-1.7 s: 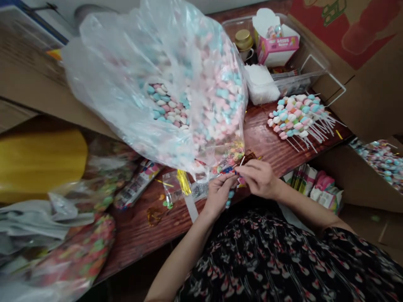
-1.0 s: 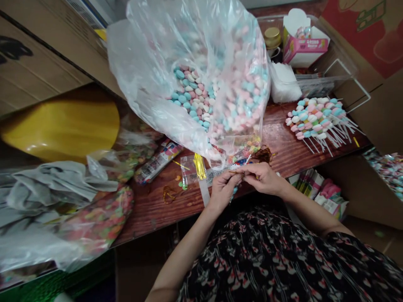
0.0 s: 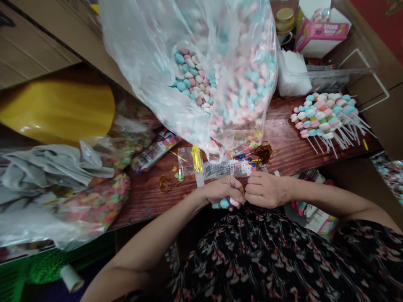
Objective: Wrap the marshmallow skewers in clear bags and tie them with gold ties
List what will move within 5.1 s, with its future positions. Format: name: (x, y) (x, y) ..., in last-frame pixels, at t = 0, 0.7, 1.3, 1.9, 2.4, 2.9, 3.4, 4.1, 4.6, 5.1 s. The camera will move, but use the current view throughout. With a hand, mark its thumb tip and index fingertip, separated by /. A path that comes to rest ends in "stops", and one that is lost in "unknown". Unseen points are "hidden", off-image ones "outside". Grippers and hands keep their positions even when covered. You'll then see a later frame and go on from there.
wrapped marshmallow skewer: (229, 202) (231, 205) (235, 160) (234, 184) (227, 184) hidden hidden hidden hidden hidden
pastel marshmallow skewer: hidden hidden hidden hidden hidden hidden hidden (332, 125) (279, 157) (268, 168)
clear printed bag: hidden hidden hidden hidden hidden (224, 172) (235, 161) (232, 160) (234, 164) (234, 165)
gold twist tie: (242, 190) (244, 204) (243, 171) (230, 167) hidden hidden hidden hidden hidden hidden
left hand: (246, 202)/(242, 202) (242, 212)/(242, 206) (247, 169)/(246, 172) (226, 180)/(228, 164) (221, 196)/(228, 185) unknown
right hand: (250, 199)/(250, 199) (244, 208)/(246, 205) (245, 170)/(249, 176) (231, 175)/(231, 171) (223, 188)/(228, 189) (249, 177)/(248, 182) (318, 146)/(313, 145) (344, 129)/(339, 134) (298, 166)/(293, 163) (290, 174)/(284, 173)

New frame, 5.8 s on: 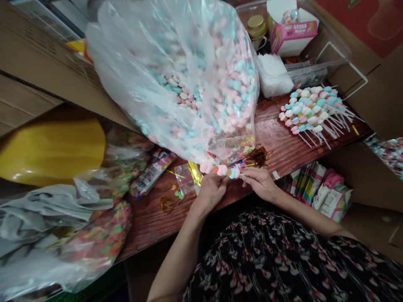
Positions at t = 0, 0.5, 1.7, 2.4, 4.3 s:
pastel marshmallow skewer: (222, 170) (223, 164) (265, 166) (261, 173) (258, 181)
clear printed bag: (225, 175) (221, 176) (233, 174) (232, 174) (236, 176)
right hand: (242, 178)/(241, 186) (240, 175)/(237, 179) (287, 173)/(281, 173) (290, 171)/(281, 170) (282, 168)/(277, 173)

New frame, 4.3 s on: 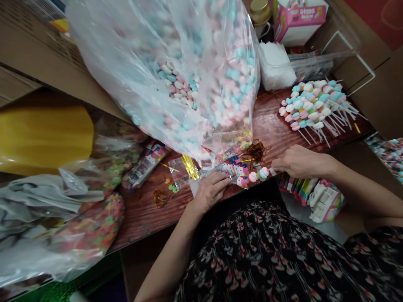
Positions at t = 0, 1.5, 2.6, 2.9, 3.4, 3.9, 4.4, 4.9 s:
pastel marshmallow skewer: (254, 177) (242, 175) (237, 175) (238, 172) (239, 171) (241, 172) (238, 171) (230, 177)
clear printed bag: (232, 172) (232, 178) (230, 182) (230, 179) (233, 176) (237, 179) (233, 174) (226, 180)
left hand: (227, 185)/(233, 183) (237, 187)/(239, 179) (241, 194)/(243, 181) (240, 187)/(241, 176) (242, 185)/(242, 174) (248, 194)/(248, 162) (245, 192)/(237, 155) (239, 185)/(237, 180)
right hand: (280, 166)/(274, 170) (262, 169)/(263, 172) (259, 161)/(259, 162) (261, 158)/(261, 159) (254, 163)/(254, 164) (254, 157)/(254, 159) (246, 167)/(250, 166) (242, 171)/(246, 174)

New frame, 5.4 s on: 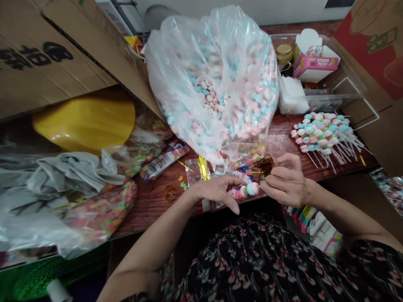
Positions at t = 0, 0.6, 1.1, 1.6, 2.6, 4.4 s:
pastel marshmallow skewer: (246, 190) (248, 187) (247, 189) (249, 191) (248, 184) (244, 176)
clear printed bag: (238, 192) (244, 188) (243, 192) (245, 195) (245, 185) (244, 176)
left hand: (240, 215)/(249, 198) (255, 204)/(251, 196) (251, 213)/(240, 202) (254, 221)/(241, 211) (255, 198)/(248, 192) (241, 173)/(246, 170)
right hand: (266, 187)/(263, 189) (261, 180)/(262, 183) (256, 177)/(259, 180) (258, 180)/(264, 182) (260, 176)/(264, 180) (247, 171)/(245, 177)

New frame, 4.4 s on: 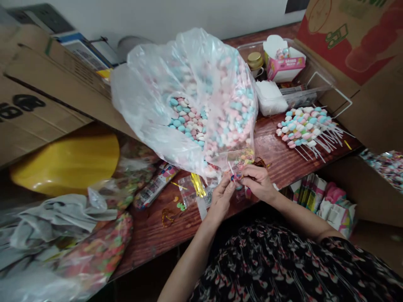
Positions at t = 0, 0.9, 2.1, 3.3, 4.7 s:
pastel marshmallow skewer: (237, 185) (234, 207) hidden (241, 202) (241, 203)
clear printed bag: (237, 185) (233, 212) hidden (240, 203) (241, 206)
gold twist tie: hidden hidden hidden (269, 164) (248, 189)
left hand: (233, 183)/(239, 178) (241, 195)/(241, 203) (256, 205)/(257, 213) (248, 190)/(247, 192) (248, 190)/(248, 193)
right hand: (238, 180)/(237, 186) (244, 196)/(231, 197) (256, 200)/(257, 203) (273, 162)/(273, 163) (251, 200)/(251, 196)

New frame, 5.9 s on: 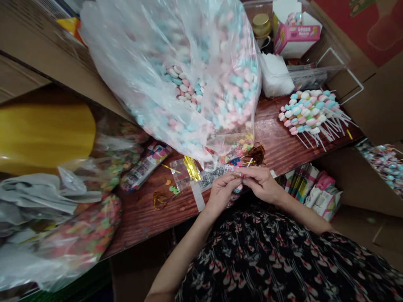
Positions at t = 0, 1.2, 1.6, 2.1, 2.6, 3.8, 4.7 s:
pastel marshmallow skewer: (236, 191) (236, 214) (234, 213) (231, 212) (239, 176) (212, 197) hidden
clear printed bag: (235, 193) (234, 214) (231, 214) (228, 213) (239, 176) (212, 197) hidden
gold twist tie: (241, 176) (252, 202) (248, 203) (247, 207) hidden hidden hidden
left hand: (240, 179)/(240, 188) (253, 215)/(252, 215) (251, 218)/(251, 216) (246, 219)/(252, 209) (237, 191)/(240, 188) (217, 204)/(218, 196) (203, 183)/(198, 186)
right hand: (243, 179)/(233, 174) (259, 211)/(253, 208) (257, 214)/(253, 210) (252, 210)/(249, 208) (250, 183)/(248, 184) (217, 194)/(220, 199) (239, 200)/(232, 202)

